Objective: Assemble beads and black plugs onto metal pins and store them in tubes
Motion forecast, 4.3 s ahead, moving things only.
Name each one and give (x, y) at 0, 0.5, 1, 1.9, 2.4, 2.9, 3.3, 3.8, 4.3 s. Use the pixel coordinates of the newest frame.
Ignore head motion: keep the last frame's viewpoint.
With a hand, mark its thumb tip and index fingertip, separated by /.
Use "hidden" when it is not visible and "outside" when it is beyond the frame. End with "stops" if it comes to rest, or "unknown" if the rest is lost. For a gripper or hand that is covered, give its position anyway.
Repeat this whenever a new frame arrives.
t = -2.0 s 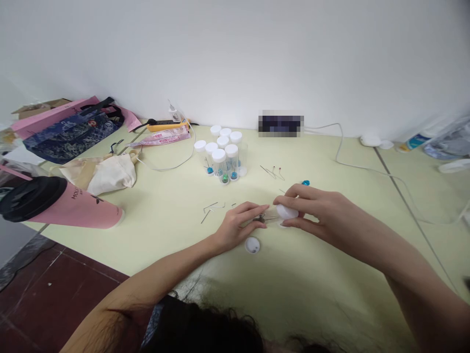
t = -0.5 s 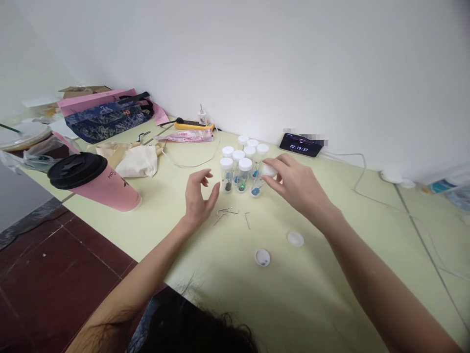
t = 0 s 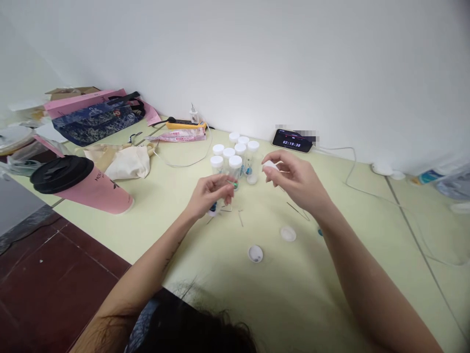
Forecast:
clear tube with blue bead: (217, 199) (221, 195) (230, 204) (237, 223) (240, 228) (241, 233) (238, 234) (239, 206) (216, 184)
white tube cap: (269, 167) (279, 173) (287, 179) hidden hidden hidden hidden (239, 189) (212, 172)
small metal hex key: (240, 216) (239, 215) (260, 178) (249, 208) hidden hidden hidden hidden hidden
left hand: (234, 185)/(238, 183) (216, 173)/(234, 174) (234, 190)/(245, 185) (246, 206)/(258, 215) (252, 213)/(259, 221) (252, 215)/(258, 225) (256, 226)/(254, 232) (244, 205)/(244, 195) (222, 183)/(209, 162)
right hand: (264, 172)/(259, 173) (249, 208)/(247, 218) (274, 176)/(270, 184) (247, 182)/(262, 201) (242, 189)/(256, 204) (238, 199)/(248, 201) (232, 214)/(248, 216) (273, 193)/(271, 175) (299, 183)/(290, 180)

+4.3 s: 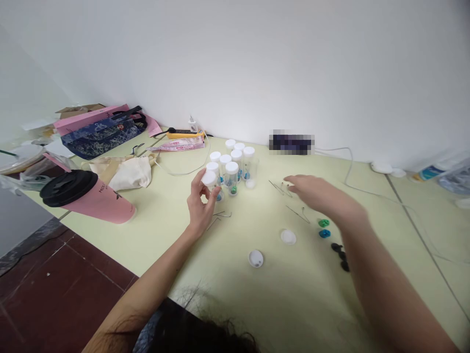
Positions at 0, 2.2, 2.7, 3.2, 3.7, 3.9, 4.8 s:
empty clear tube: hidden (428, 188) (280, 204) (275, 204) (272, 211) stops
plain white lid: (288, 236) (288, 236) (288, 236) (288, 236) hidden hidden (411, 332)
left hand: (219, 188)/(205, 169) (247, 223)/(250, 222) (258, 284)/(254, 257) (259, 273)/(254, 249) (248, 224)/(237, 218) (245, 221)/(235, 212) (255, 181)/(252, 176)
right hand: (295, 184)/(286, 182) (419, 194)/(426, 193) (290, 218)/(285, 216) (284, 217)/(282, 207) (270, 212)/(268, 194) (282, 205)/(285, 181) (405, 310)/(417, 301)

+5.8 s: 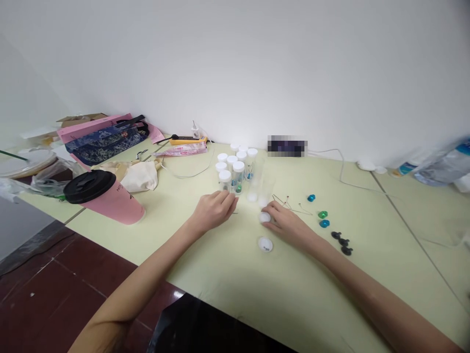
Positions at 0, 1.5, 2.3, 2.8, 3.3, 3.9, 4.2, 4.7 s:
empty clear tube: (266, 192) (274, 210) stops
plain white lid: (265, 217) (291, 229) stops
bent metal pin with red tip: hidden hidden hidden (290, 201) (324, 192) (337, 215) (341, 219) (335, 219)
left hand: (235, 200)/(229, 204) (250, 212)/(251, 219) (253, 218)/(249, 216) (270, 251)/(260, 239) (268, 245)/(264, 234) (271, 221)/(269, 212) (263, 222)/(265, 215) (278, 256)/(280, 238)
right hand: (266, 221)/(264, 217) (275, 209)/(276, 206) (283, 210)/(283, 207) (288, 212)/(288, 207) (343, 180)/(335, 190) (352, 211)/(351, 215) (354, 216)/(353, 220) (347, 219)/(343, 221)

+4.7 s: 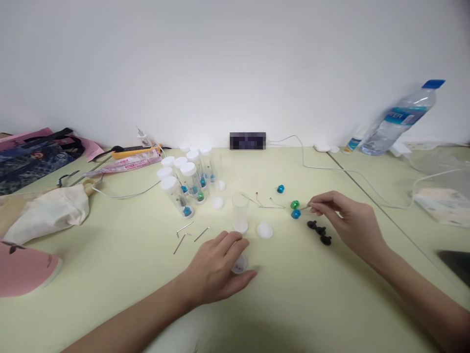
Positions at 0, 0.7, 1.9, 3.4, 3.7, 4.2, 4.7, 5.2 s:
bent metal pin with red tip: (305, 207) (273, 255) (258, 241) stops
blue metallic bead: (296, 214) (267, 260) (250, 251) stops
small metal hex key: (201, 234) (201, 234) hidden (258, 300) (253, 278) (245, 277) stops
left hand: (252, 273)/(250, 247) (249, 271)/(249, 250) (201, 233)/(205, 242) (248, 303)/(247, 276) (244, 295)/(244, 263) (232, 278)/(243, 270) (234, 281)/(245, 270) (237, 281)/(243, 268)
right hand: (317, 204)/(314, 207) (280, 258)/(266, 253) (271, 247)/(264, 238) (271, 297)/(252, 301) (265, 273)/(261, 280) (255, 277)/(255, 287) (255, 277)/(254, 288) (256, 274)/(252, 282)

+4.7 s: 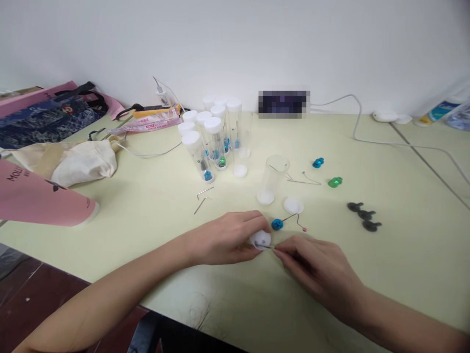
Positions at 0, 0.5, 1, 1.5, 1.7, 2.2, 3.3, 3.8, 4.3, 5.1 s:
bent metal pin with red tip: (296, 216) (296, 216) (296, 216) (291, 212) (294, 213) (252, 186) (277, 191) (281, 199) (289, 230) (265, 192)
blue metallic bead: (277, 225) (277, 225) (277, 225) (278, 223) (278, 224) (267, 213) (270, 221) (269, 223) (265, 225) (261, 214)
small metal hex key: (269, 248) (267, 245) (282, 241) (308, 217) (307, 216) (306, 218) (284, 226) (283, 230) (283, 228) (280, 220)
left hand: (258, 249)/(272, 241) (262, 250)/(270, 239) (272, 266)/(273, 239) (289, 234)/(283, 222) (290, 234)/(285, 225) (274, 222)/(268, 211) (277, 230)/(278, 218) (277, 232)/(278, 226) (276, 233)/(279, 231) (273, 220)/(270, 219)
right hand: (282, 250)/(280, 260) (284, 248)/(278, 254) (293, 239)/(294, 248) (318, 220)/(318, 227) (317, 217)/(317, 227) (317, 221)/(318, 229) (295, 232)/(300, 237) (296, 236)/(299, 245) (291, 235)/(294, 246) (304, 234)/(290, 229)

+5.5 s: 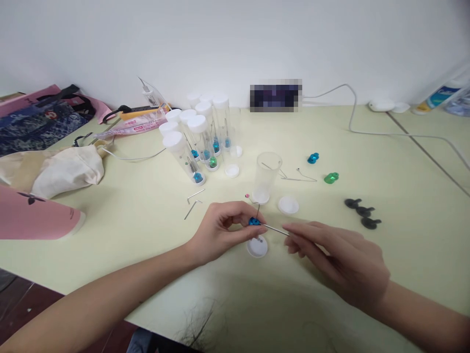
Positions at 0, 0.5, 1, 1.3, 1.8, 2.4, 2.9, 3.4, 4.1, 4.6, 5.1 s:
bent metal pin with red tip: (258, 206) (253, 199) (258, 202) (253, 198) (258, 200) (252, 192) (253, 194) (258, 199) (256, 194) (250, 190) (255, 194)
blue metallic bead: (254, 223) (252, 219) (253, 222) (251, 219) (251, 221) (250, 217) (249, 215) (250, 219) (250, 216) stops
small metal hex key: (276, 229) (273, 224) (272, 225) (267, 225) (274, 227) (268, 223) (268, 218) (273, 225) (270, 222) (267, 217) (272, 221)
left hand: (265, 234)/(265, 226) (264, 227)/(259, 230) (266, 230)/(262, 229) (264, 226)/(261, 226) (264, 227)/(261, 229) (264, 223)/(260, 225) (263, 222)/(259, 222) (264, 226)/(260, 225) (264, 223)/(260, 225) (262, 216)/(258, 218) (264, 219)/(261, 222)
right hand: (301, 238)/(283, 229) (297, 230)/(282, 227) (290, 233)/(277, 225) (283, 237)/(272, 229) (291, 232)/(279, 226) (295, 227)/(278, 225) (285, 229)/(275, 219) (296, 227)/(275, 223) (291, 229)/(273, 227) (285, 228)/(273, 220) (291, 225)/(275, 219)

